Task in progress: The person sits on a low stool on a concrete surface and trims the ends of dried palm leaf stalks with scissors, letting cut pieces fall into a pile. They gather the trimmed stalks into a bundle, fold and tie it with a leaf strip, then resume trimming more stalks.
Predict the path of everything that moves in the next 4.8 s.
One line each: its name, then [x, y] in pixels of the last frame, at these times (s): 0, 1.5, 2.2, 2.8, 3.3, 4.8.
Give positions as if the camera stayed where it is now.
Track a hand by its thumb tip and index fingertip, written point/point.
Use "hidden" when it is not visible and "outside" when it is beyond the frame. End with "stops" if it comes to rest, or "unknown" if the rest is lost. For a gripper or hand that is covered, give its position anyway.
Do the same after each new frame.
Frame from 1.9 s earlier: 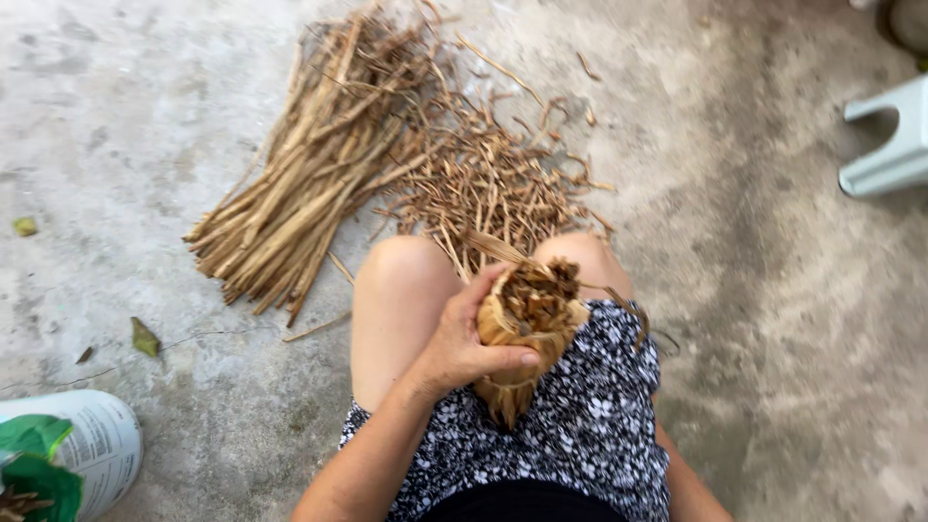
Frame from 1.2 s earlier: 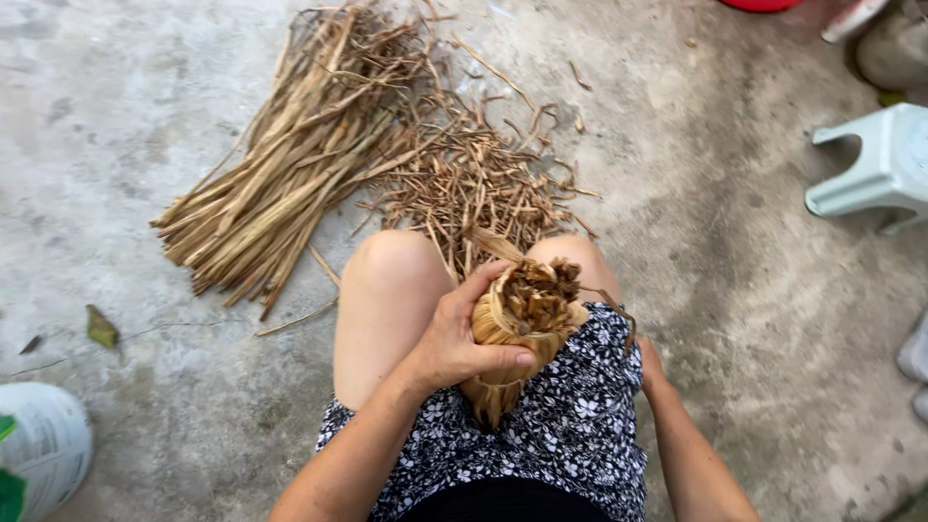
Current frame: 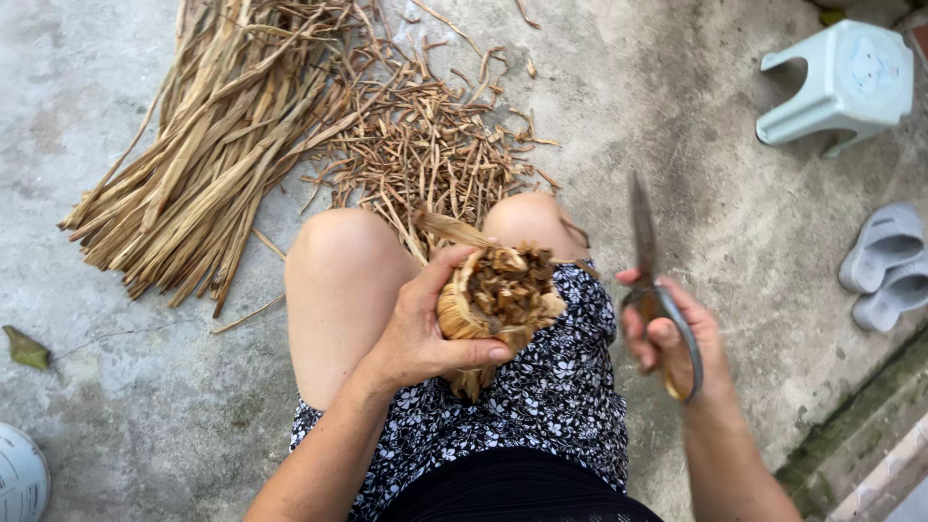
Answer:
tied bundle of dried stalks: [493, 304] [495, 260] [514, 112] [394, 72] outside [835, 285]
large metal scissors: [652, 294] [678, 61] [629, 67] [492, 117] [699, 37] [629, 155]
left hand: [506, 356]/[491, 253] [505, 304]/[473, 202] [493, 144]/outside [329, 6]/outside [476, 104]/[442, 19] [518, 136]/[522, 113]
right hand: [650, 328]/[621, 279] [664, 117]/[647, 40] [566, 93]/[578, 8] [450, 156]/[479, 64] [619, 96]/[695, 5] [612, 204]/[653, 148]

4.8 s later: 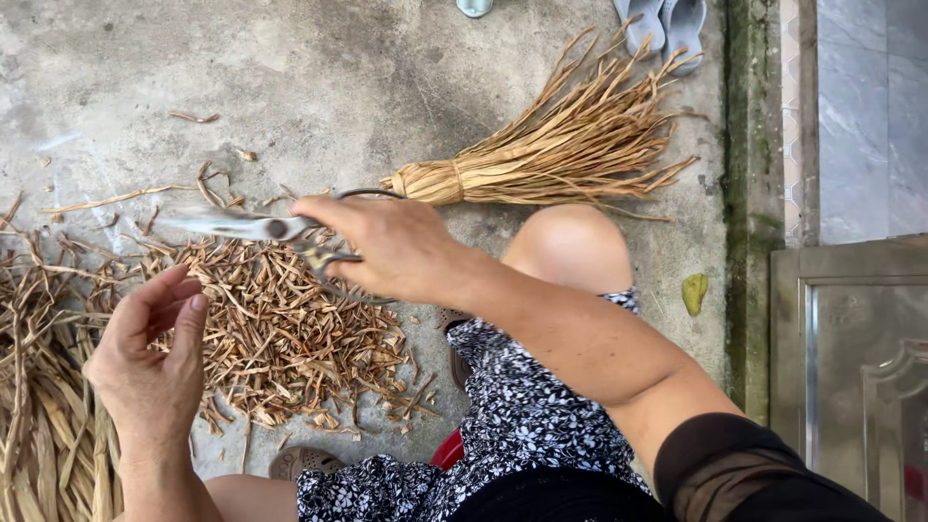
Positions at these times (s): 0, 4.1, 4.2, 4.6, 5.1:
large metal scissors: [283, 232] hidden [269, 158] [168, 190] [155, 274]
pale dried leaf stalk: hidden hidden [110, 495] outside [41, 402]
left hand: [201, 295]/[181, 277] [181, 510]/[171, 501] [164, 509]/[163, 513] outside [100, 409]/[95, 387]

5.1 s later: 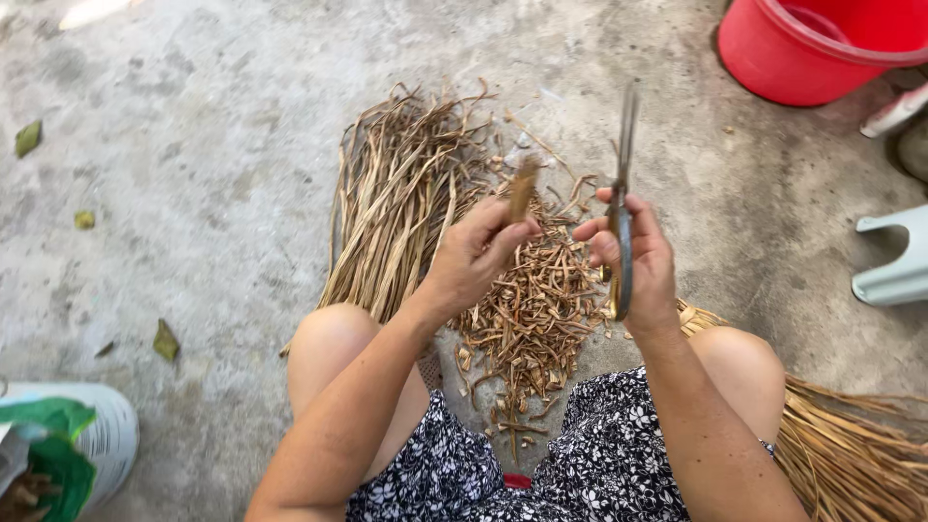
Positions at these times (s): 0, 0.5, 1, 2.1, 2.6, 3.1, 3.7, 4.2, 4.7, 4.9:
large metal scissors: [621, 210] [641, 211] [569, 249] [578, 253] [640, 304] [549, 357] [603, 259] [614, 248] [520, 307] [520, 297]
pale dried leaf stalk: [519, 196] [635, 216] [566, 207] [580, 203] [563, 272] [465, 242] [525, 212] [519, 216] [557, 180] [572, 183]
left hand: [528, 228]/[534, 217] [567, 278]/[573, 263] [531, 238]/[535, 228] [546, 254]/[550, 245] [497, 215]/[517, 218] [436, 187]/[452, 173] [479, 248]/[503, 251] [472, 251]/[494, 258] [485, 222]/[507, 220] [506, 222]/[512, 194]
right hand: [595, 234]/[602, 195] [593, 244]/[617, 204] [541, 287]/[570, 224] [556, 271]/[574, 234] [638, 368]/[627, 340] [557, 392]/[540, 353] [615, 289]/[581, 255] [608, 277]/[595, 251] [499, 332]/[502, 286] [511, 317]/[514, 280]

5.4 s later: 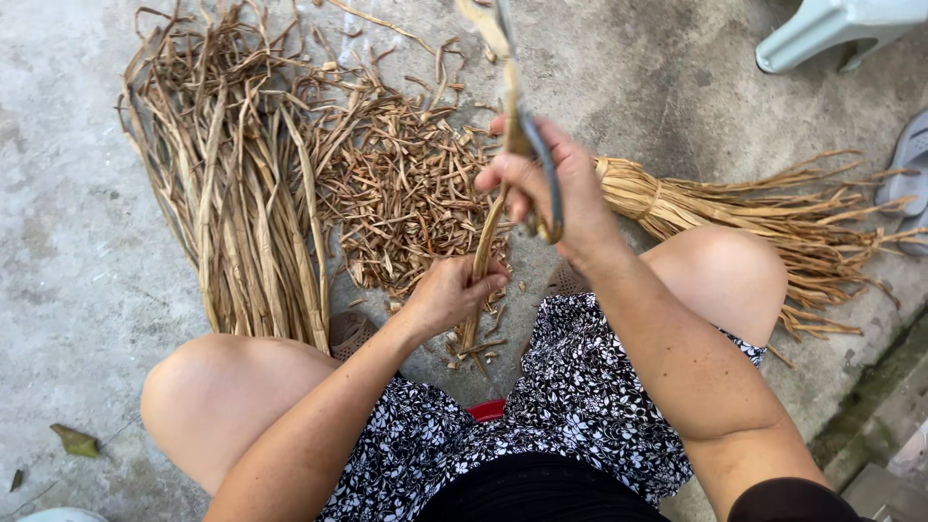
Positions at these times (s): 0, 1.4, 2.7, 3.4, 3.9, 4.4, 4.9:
tied bundle of dried stalks: [732, 220] [748, 244] [828, 298] stops
large metal scissors: [519, 123] [652, 213] [611, 178] [510, 121] [480, 111] [469, 130] [434, 195]
pale dried leaf stalk: [493, 218] [411, 222] [550, 115] stops
golden dried leaf stalk: hidden hidden [313, 193] [368, 148] [462, 174] [395, 213] [384, 222]
left hand: [504, 281]/[501, 275] [419, 211]/[422, 194] [352, 278]/[343, 262] [340, 142]/[332, 109] [452, 227]/[441, 206] [378, 191]/[387, 167] [350, 185]/[356, 165]
right hand: [503, 159]/[500, 127] [654, 241]/[665, 205] [602, 223]/[586, 170] [497, 174]/[491, 120] [472, 190]/[475, 115] [471, 201]/[459, 107] [452, 281]/[437, 169]

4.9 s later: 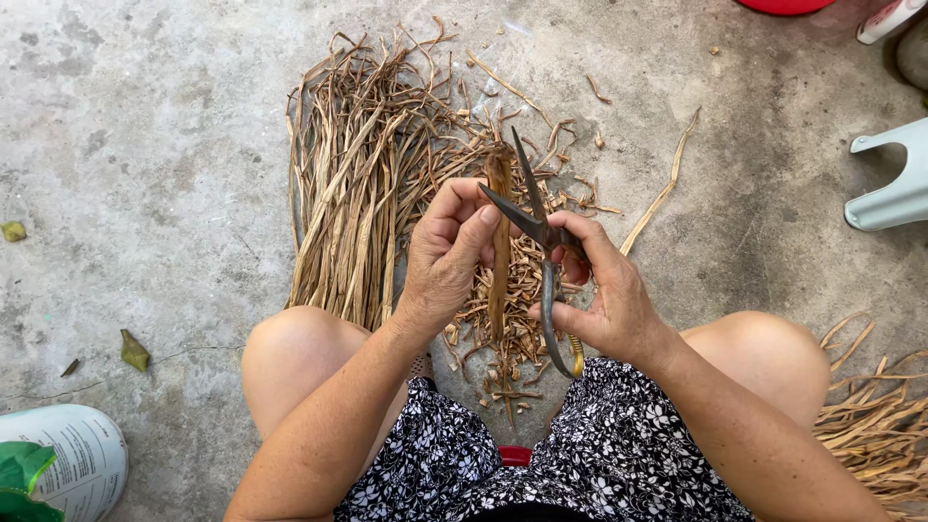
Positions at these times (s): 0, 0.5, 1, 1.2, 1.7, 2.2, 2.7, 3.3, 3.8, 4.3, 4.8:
large metal scissors: [542, 239] [537, 242] [534, 242] [531, 246] [535, 248] [527, 263] [601, 258] [568, 337] [551, 368] [531, 423] [570, 314]
golden dried leaf stalk: [500, 246] [501, 252] [491, 252] [490, 257] [496, 262] [503, 251] [563, 375] [533, 407] [508, 412] [486, 315] [425, 273]
left hand: [488, 211]/[495, 198] [492, 210]/[501, 202] [483, 211]/[491, 203] [489, 216]/[494, 211] [494, 222]/[503, 218] [465, 229]/[486, 236] [486, 223]/[503, 234] [534, 297]/[511, 284] [515, 329]/[490, 326] [466, 203]/[474, 201] [415, 168]/[430, 142]
right hand: [532, 313]/[552, 221] [535, 294]/[547, 221] [535, 295]/[540, 222] [515, 315]/[531, 225] [522, 300]/[534, 235] [509, 272]/[516, 222] [595, 343]/[561, 295] [571, 413]/[544, 373] [553, 427]/[528, 393] [555, 473]/[520, 450] [546, 326]/[534, 294]

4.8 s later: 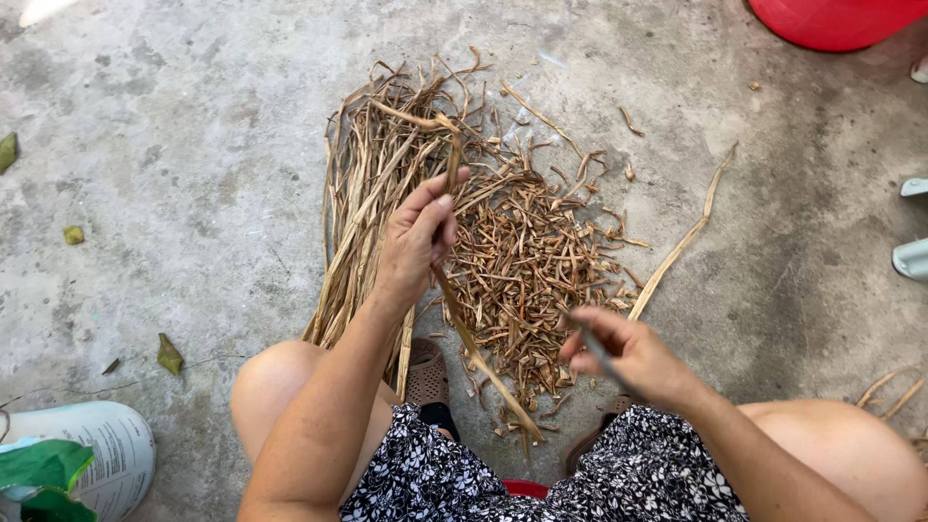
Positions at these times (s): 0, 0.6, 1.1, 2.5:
large metal scissors: [597, 352] [605, 291] [611, 287] [601, 262]
golden dried leaf stalk: [452, 304] [467, 304] [487, 280] [476, 295]
left hand: [448, 201]/[464, 175] [482, 284]/[505, 272] [473, 284]/[498, 281] [488, 231]/[515, 234]
right hand: [572, 364]/[560, 329] [585, 330]/[579, 269] [579, 321]/[593, 264] [567, 292]/[577, 255]

